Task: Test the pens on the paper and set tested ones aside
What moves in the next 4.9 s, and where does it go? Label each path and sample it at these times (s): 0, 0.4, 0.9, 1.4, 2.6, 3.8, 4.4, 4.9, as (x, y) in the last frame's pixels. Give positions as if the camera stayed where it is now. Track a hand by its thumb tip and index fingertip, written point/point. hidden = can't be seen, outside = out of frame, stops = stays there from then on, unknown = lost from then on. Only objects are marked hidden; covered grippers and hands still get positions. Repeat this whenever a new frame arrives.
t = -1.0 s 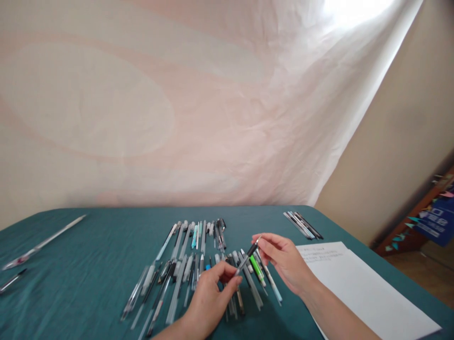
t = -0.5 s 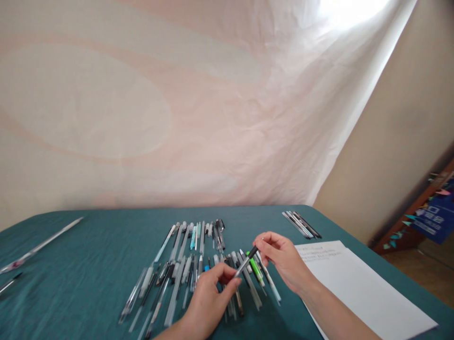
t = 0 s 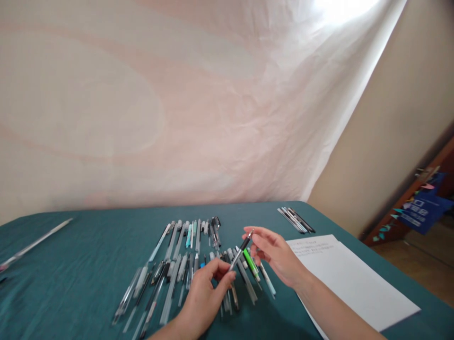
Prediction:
clear pen with black grip: (240, 252) (241, 251) (240, 254) (247, 254) (347, 247) (348, 244) (268, 252) (263, 273)
black pen cap: hidden hidden hidden hidden (262, 247) (262, 247) (259, 245) (238, 265)
left hand: (233, 273)/(234, 278) (234, 272)/(234, 278) (235, 273)/(234, 280) (235, 278)/(240, 270) (238, 286)/(250, 278) (237, 285)/(247, 283) (235, 288)/(248, 286) (234, 277)/(238, 259)
right hand: (253, 237)/(246, 233) (253, 237)/(246, 232) (251, 236)/(246, 235) (251, 248)/(240, 236) (334, 246)/(335, 253) (331, 241)/(330, 246) (260, 249)/(254, 240) (243, 275)/(242, 257)

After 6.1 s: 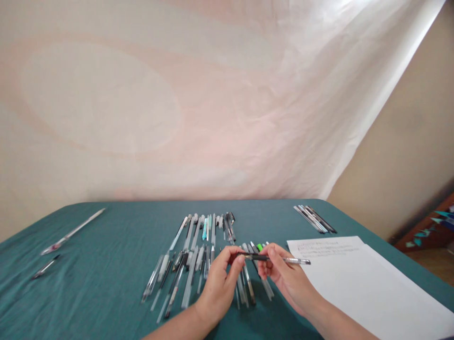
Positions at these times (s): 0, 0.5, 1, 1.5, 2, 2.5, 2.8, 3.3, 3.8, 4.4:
clear pen with black grip: (279, 259) (279, 261) (280, 262) (280, 251) (270, 248) (307, 219) stops
black pen cap: (240, 253) (245, 259) (247, 261) (245, 254) (242, 247) (294, 211) (296, 209) hidden hidden hidden
white paper sheets with writing: (369, 288) (369, 288) (369, 288) (369, 288) (369, 288) (369, 288) (369, 288) (369, 288) (370, 289) (358, 285)
left hand: (242, 257)/(245, 255) (248, 262)/(252, 265) (248, 264)/(253, 271) (244, 258)/(248, 259) (237, 253)/(235, 241) (242, 259)/(242, 250) (244, 260)/(244, 251) (247, 263)/(248, 254) stops
right hand: (271, 249)/(264, 259) (269, 250)/(267, 264) (267, 251)/(269, 266) (271, 243)/(269, 254) (288, 250)/(285, 253) (319, 227)/(318, 229) (318, 229)/(317, 232) (314, 230)/(311, 227) (299, 241)/(293, 240) (289, 244)/(282, 240)

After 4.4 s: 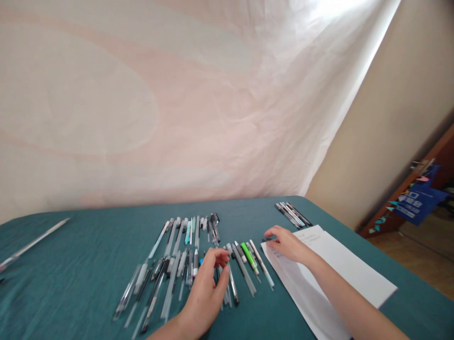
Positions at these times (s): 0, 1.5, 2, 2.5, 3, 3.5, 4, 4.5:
white pen with light blue end: (262, 264) (248, 258) (245, 258) (246, 256) (249, 261) (249, 261) (238, 249) (239, 249)
thin pen refill: hidden hidden (270, 226) (281, 220) (283, 219) (276, 226) hidden hidden
left hand: (228, 267)/(230, 256) (238, 283)/(241, 278) (234, 274)/(235, 281) (235, 272)/(235, 279) (238, 275)/(238, 283) (237, 275)/(238, 283) (232, 265)/(234, 271) (232, 266)/(234, 272)
right hand: (270, 241)/(264, 238) (241, 258)/(243, 258) (274, 224)/(271, 225) (283, 215)/(282, 217) (284, 216)/(283, 220) (276, 220)/(276, 224) (258, 243)/(258, 249) (257, 255)/(255, 261)

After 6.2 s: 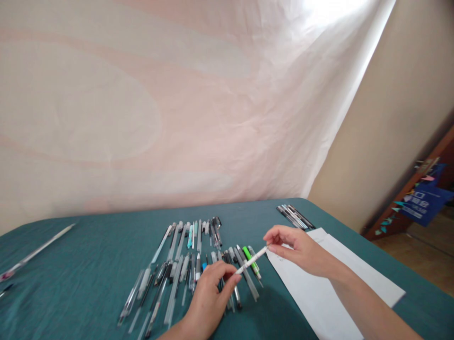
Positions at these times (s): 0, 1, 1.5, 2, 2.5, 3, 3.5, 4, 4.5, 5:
white pen with light blue end: (250, 262) (250, 263) (250, 263) (249, 263) (250, 264) (251, 263) (244, 272) (304, 223) (341, 240) (344, 239)
left hand: (238, 275)/(239, 283) (238, 274)/(239, 282) (238, 274)/(239, 282) (237, 275)/(238, 282) (237, 275)/(237, 282) (238, 274)/(239, 281) (241, 277)/(240, 283) (245, 285)/(245, 278) (243, 287)/(246, 281) (242, 288)/(246, 284)
right hand: (271, 246)/(267, 245) (266, 241)/(278, 263) (268, 246)/(273, 257) (268, 248)/(273, 258) (269, 248)/(274, 258) (268, 253)/(270, 257) (258, 260)/(264, 266) (289, 229)/(287, 230) (323, 240)/(324, 243) (328, 239)/(330, 247)

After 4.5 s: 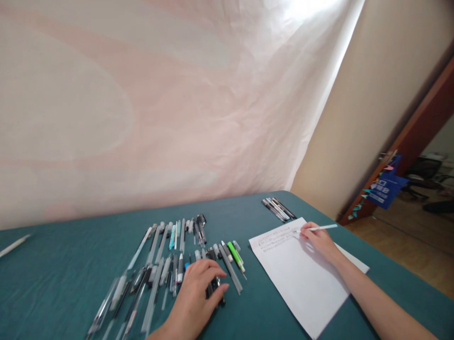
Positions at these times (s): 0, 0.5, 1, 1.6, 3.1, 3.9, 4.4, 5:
white pen with light blue end: (317, 229) (320, 227) (319, 228) (318, 228) (317, 227) (243, 252) (234, 269) (222, 289)
clear pen cap: (236, 246) (236, 246) (236, 246) (236, 246) (236, 246) (234, 246) (223, 260) (209, 271)
left hand: (224, 285)/(227, 279) (223, 286)/(227, 281) (225, 285)/(228, 284) (224, 285)/(228, 284) (223, 285)/(226, 284) (220, 285)/(223, 283) (217, 281)/(220, 268) (213, 272)/(219, 268)
right hand: (302, 230)/(303, 233) (306, 229)/(308, 235) (305, 230)/(308, 236) (305, 230)/(308, 236) (301, 224)/(298, 228) (238, 253)/(233, 246) (226, 266)/(222, 255) (220, 279)/(211, 266)

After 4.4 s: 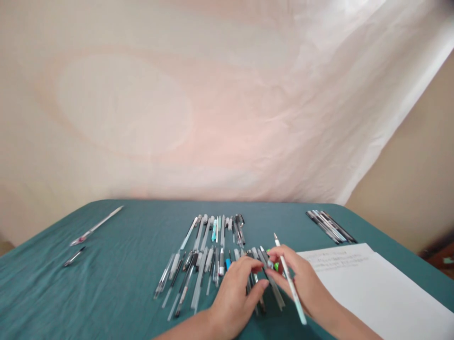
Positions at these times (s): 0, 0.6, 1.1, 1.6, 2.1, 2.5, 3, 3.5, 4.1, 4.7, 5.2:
white pen with light blue end: (289, 279) (280, 297) (298, 305) (294, 297) (295, 301) (273, 264) (287, 230) (315, 222) (318, 226) stops
bright green pen: (276, 267) (276, 267) (276, 267) (276, 267) (276, 267) (276, 267) (276, 267) (276, 267) (276, 267) (278, 265) (287, 262)
clear pen cap: (270, 264) (258, 271) (248, 260) (255, 266) (257, 267) (246, 253) (266, 218) (304, 213) hidden hidden hidden
left hand: (264, 284)/(266, 271) (261, 273)/(267, 272) (247, 256)/(247, 251) (253, 260)/(258, 256) (257, 263)/(262, 252) (240, 247)/(242, 242) (248, 258)/(243, 243) (251, 274)/(258, 266) (250, 274)/(261, 269) stops
right hand: (272, 271)/(269, 259) (267, 283)/(260, 267) (280, 285)/(276, 284) (278, 283)/(274, 284) (273, 285)/(272, 285) (280, 266)/(273, 262) (303, 240)/(302, 244) (326, 231)/(327, 236) (284, 243)/(285, 243) (278, 262)/(274, 253) (286, 263)/(286, 266)

